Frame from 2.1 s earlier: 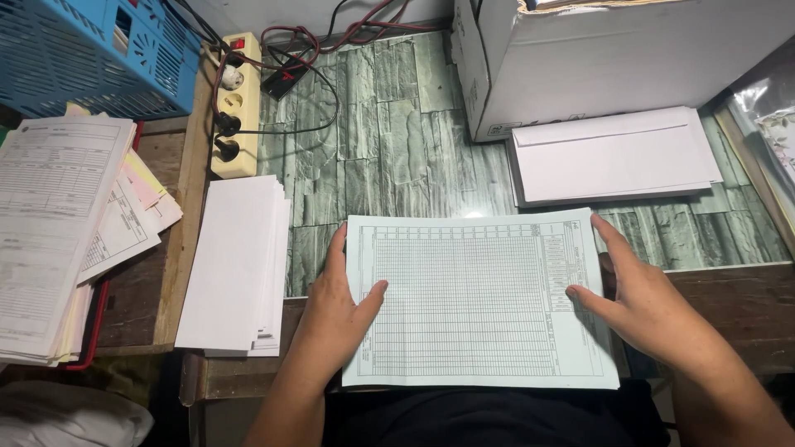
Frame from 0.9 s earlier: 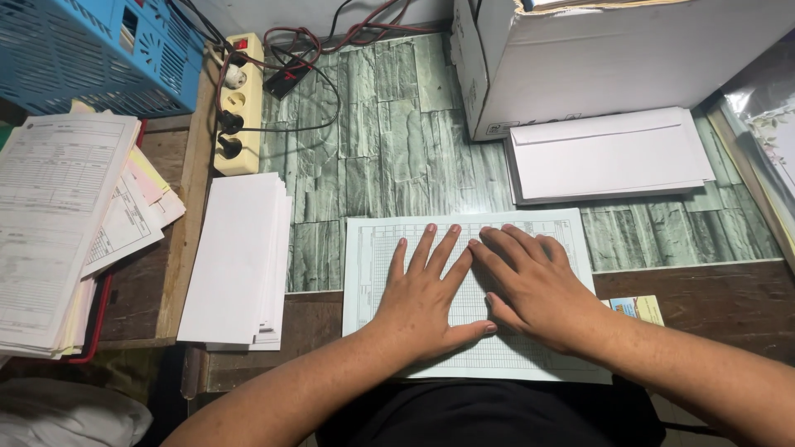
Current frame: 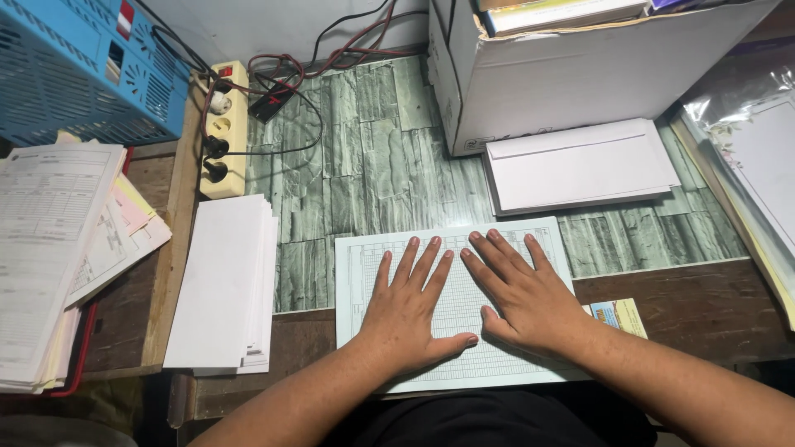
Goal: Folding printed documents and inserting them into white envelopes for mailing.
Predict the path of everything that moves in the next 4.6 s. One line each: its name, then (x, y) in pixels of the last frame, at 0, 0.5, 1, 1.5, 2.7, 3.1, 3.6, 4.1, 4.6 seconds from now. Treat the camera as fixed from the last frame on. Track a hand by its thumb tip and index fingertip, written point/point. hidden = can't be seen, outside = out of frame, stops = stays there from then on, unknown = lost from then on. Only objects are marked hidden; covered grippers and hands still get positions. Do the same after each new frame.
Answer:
left hand: (476, 339)/(450, 250) (471, 328)/(426, 244) (465, 355)/(448, 257) (462, 359)/(444, 257) (431, 340)/(377, 256) (520, 359)/(476, 274) (463, 350)/(407, 272) (457, 355)/(406, 275) (462, 350)/(406, 274)
right hand: (482, 312)/(463, 252) (468, 320)/(475, 242) (480, 313)/(494, 237) (517, 323)/(519, 254) (484, 316)/(504, 246) (489, 318)/(504, 242) (486, 320)/(505, 242) (451, 347)/(442, 288) (486, 368)/(489, 292)

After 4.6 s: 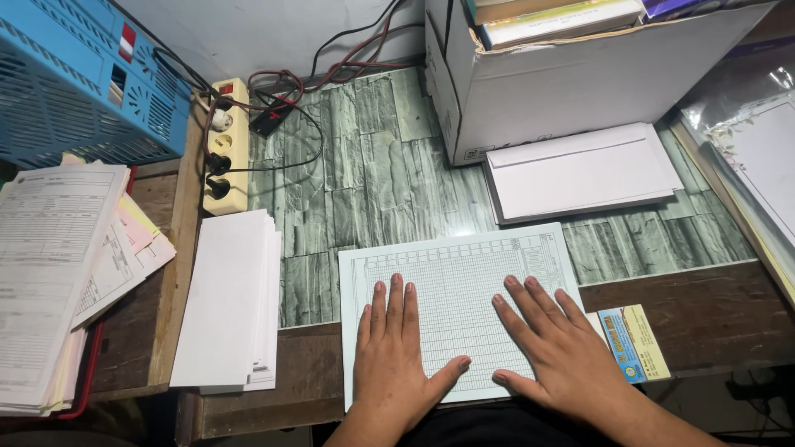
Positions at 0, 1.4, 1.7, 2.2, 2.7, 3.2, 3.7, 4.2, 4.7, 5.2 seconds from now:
right hand: (494, 377)/(495, 299) (526, 292)/(543, 223) (539, 279)/(589, 202) (560, 277)/(587, 208) (547, 293)/(542, 240) (542, 301)/(541, 243) (545, 286)/(544, 235) (532, 300)/(520, 247) (569, 292)/(589, 219) (552, 305)/(544, 275)

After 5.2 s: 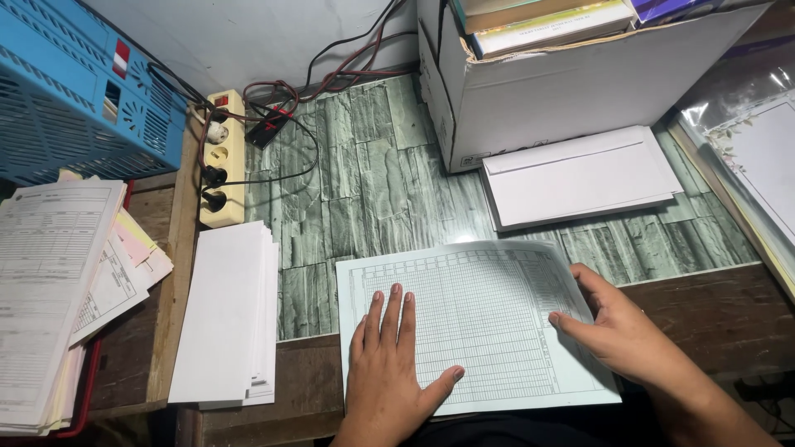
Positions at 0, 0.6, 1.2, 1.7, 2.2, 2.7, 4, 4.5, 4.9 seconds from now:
stack of pale green printed forms: (467, 325) (461, 324) (467, 327) (489, 341) (491, 301) (485, 298) (363, 211) (352, 180) (341, 168)
left hand: (462, 367)/(410, 293) (461, 369)/(408, 294) (459, 368)/(409, 295) (371, 327)/(303, 284) (341, 349)/(331, 343) (351, 336)/(346, 330) (292, 226)/(269, 209) (326, 214)/(258, 182) (354, 220)/(323, 192)
right hand: (551, 315)/(543, 284) (510, 330)/(564, 290) (552, 308)/(543, 300) (584, 305)/(572, 295) (617, 310)/(600, 308) (575, 291)/(596, 323) (422, 168)/(405, 145) (424, 141)/(398, 124) (425, 136)/(409, 135)

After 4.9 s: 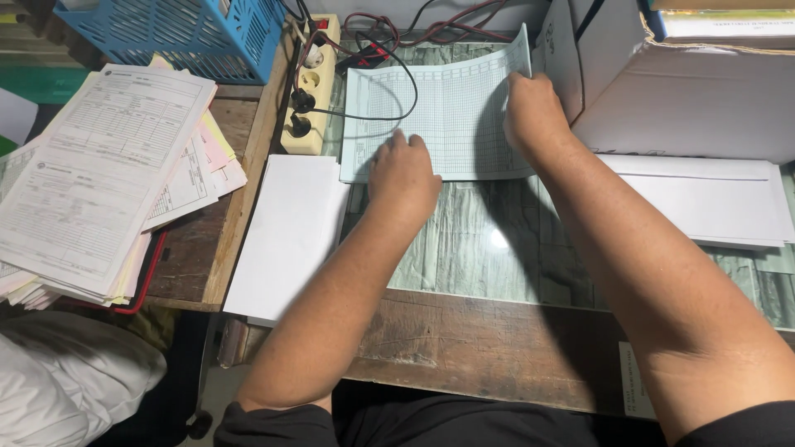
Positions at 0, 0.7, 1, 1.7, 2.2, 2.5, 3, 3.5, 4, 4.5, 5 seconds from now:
stack of pale green printed forms: (437, 122) (438, 110) (442, 104) (446, 105) (438, 102) (436, 102) (437, 102) (437, 102) (435, 103) (437, 96) (447, 104)
left hand: (436, 179)/(412, 142) (434, 168)/(443, 143) (430, 161)/(440, 143) (432, 158)/(441, 144) (428, 162)/(439, 137) (412, 164)/(439, 144) (425, 161)/(437, 144) (428, 159)/(438, 144) (427, 158)/(437, 143) (425, 161)/(426, 121) (417, 151)/(423, 135)
right hand: (536, 111)/(516, 105) (526, 99)/(516, 89) (526, 98)/(516, 89) (465, 113)/(489, 71) (467, 103)/(492, 79) (496, 119)/(493, 95) (534, 149)/(504, 130) (523, 147)/(510, 126) (537, 164)/(521, 146) (541, 123)/(533, 110) (531, 102)/(536, 66)

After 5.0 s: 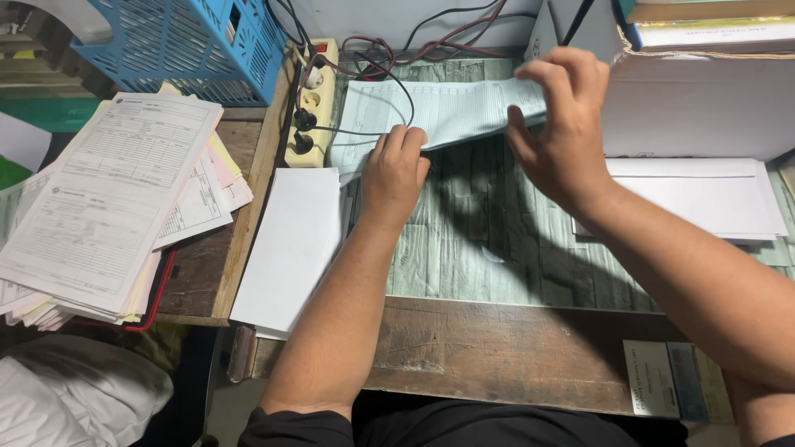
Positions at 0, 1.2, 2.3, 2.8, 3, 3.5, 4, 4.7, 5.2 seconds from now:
stack of pale green printed forms: (441, 115) (509, 256) (522, 223) (489, 232) (495, 211) (476, 157) (474, 122) (467, 136) (519, 247)
left hand: (415, 161)/(420, 146) (425, 272)/(360, 228) (402, 225)/(391, 203) (430, 152)/(435, 137) (456, 125)/(470, 118) (440, 155)/(434, 133) (435, 171)/(425, 150) (427, 164)/(409, 172) (422, 185)/(411, 180)
right hand: (520, 110)/(522, 77) (623, 263)/(601, 249) (644, 227)/(652, 188) (561, 309)/(549, 292) (525, 302)/(513, 287) (483, 221)/(492, 227) (480, 167)/(487, 181) (477, 181)/(488, 182) (600, 267)/(574, 250)

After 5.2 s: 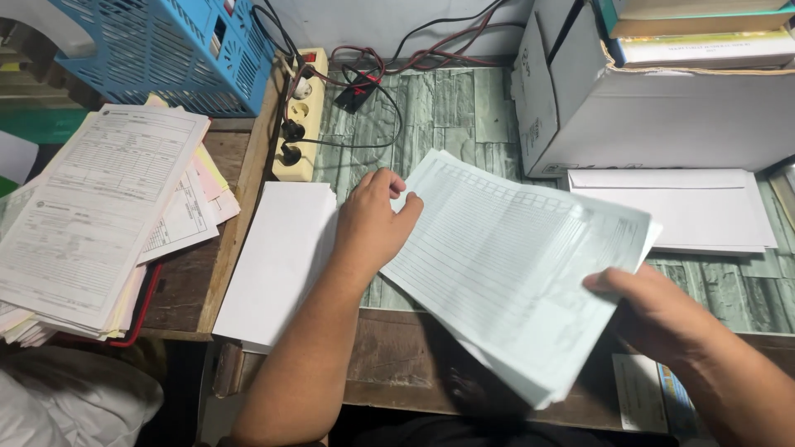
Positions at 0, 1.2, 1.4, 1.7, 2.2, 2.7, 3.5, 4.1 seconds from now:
stack of pale green printed forms: (509, 263) (565, 278) (565, 275) (568, 274) (568, 279) (577, 286) (517, 288) (435, 207)
left hand: (410, 199)/(400, 193) (449, 274)/(426, 240) (441, 274)/(421, 254) (442, 274)/(420, 259) (434, 275)/(428, 270) (436, 274)/(428, 262) (403, 252)/(409, 228) (352, 180)/(344, 188)
right hand: (590, 285)/(565, 265) (668, 330)/(713, 292) (677, 325)/(707, 293) (703, 318)/(737, 308) (714, 296)/(724, 320) (772, 291)/(769, 283) (668, 265)/(667, 288) (545, 163)/(534, 157)

